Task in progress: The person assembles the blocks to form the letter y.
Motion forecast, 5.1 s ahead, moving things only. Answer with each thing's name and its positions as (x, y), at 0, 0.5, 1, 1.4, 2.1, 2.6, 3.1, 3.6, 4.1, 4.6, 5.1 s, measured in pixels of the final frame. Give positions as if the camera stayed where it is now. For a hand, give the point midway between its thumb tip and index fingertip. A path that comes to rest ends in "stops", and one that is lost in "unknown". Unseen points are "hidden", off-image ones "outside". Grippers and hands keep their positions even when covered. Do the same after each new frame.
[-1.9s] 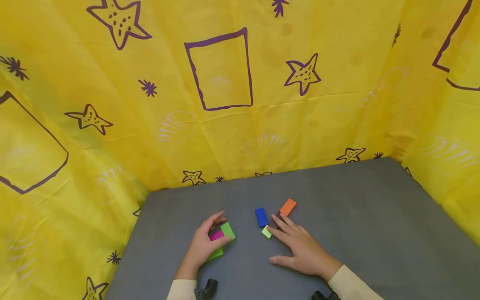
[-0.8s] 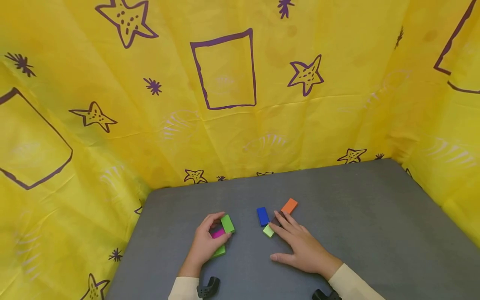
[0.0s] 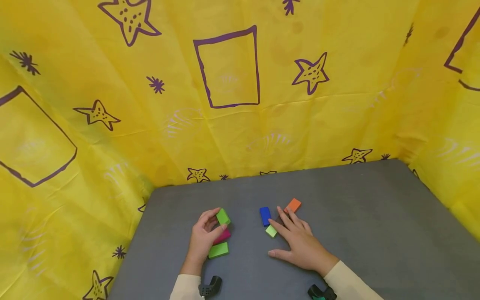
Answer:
green rectangular block: (223, 217) (222, 216) (227, 214) (231, 212) (242, 204) (251, 199) (258, 197) (255, 197) (255, 199) (258, 200) (259, 200)
left hand: (220, 219) (220, 217) (224, 215) (228, 213) (240, 205) (249, 200) (255, 197) (252, 197) (249, 197) (251, 197) (253, 197)

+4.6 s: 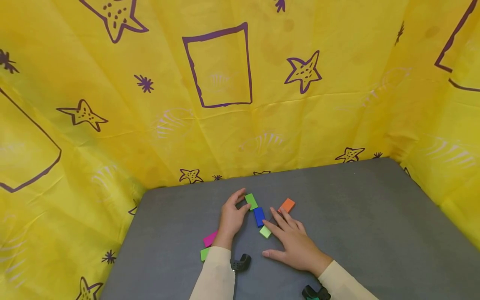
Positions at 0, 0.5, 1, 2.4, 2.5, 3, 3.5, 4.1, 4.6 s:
left hand: (245, 198) (247, 198) (249, 196) (227, 191) (224, 192) (207, 197) (197, 211) (190, 239) (201, 247)

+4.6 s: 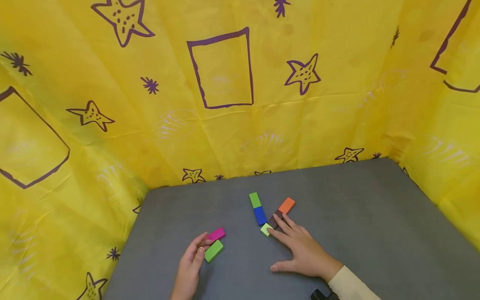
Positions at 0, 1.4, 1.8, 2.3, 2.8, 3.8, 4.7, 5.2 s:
green rectangular block: (214, 251) (219, 247) (227, 244) (235, 242) (249, 237) (257, 241) stops
left hand: (203, 243) (218, 249) (226, 247) (235, 243) (249, 238) (246, 241) (250, 242) (250, 240)

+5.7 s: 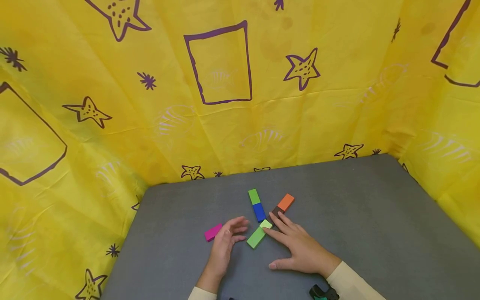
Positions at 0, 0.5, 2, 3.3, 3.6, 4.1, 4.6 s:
left hand: (234, 225) (219, 220) (184, 219) (209, 228) stops

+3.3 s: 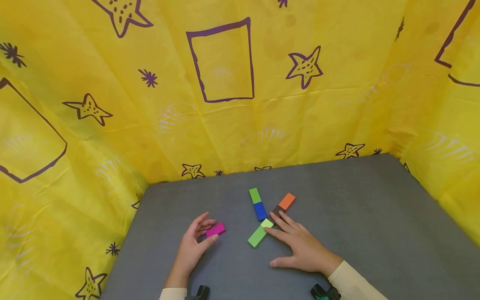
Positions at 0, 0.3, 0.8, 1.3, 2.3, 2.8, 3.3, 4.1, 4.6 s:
magenta rectangular block: (215, 230) (216, 230) (214, 229) (213, 227) (223, 235) (231, 243) (239, 250) (243, 253) (244, 253)
left hand: (209, 227) (213, 229) (213, 230) (212, 228) (224, 237) (233, 245) (240, 250) (236, 253) (237, 255)

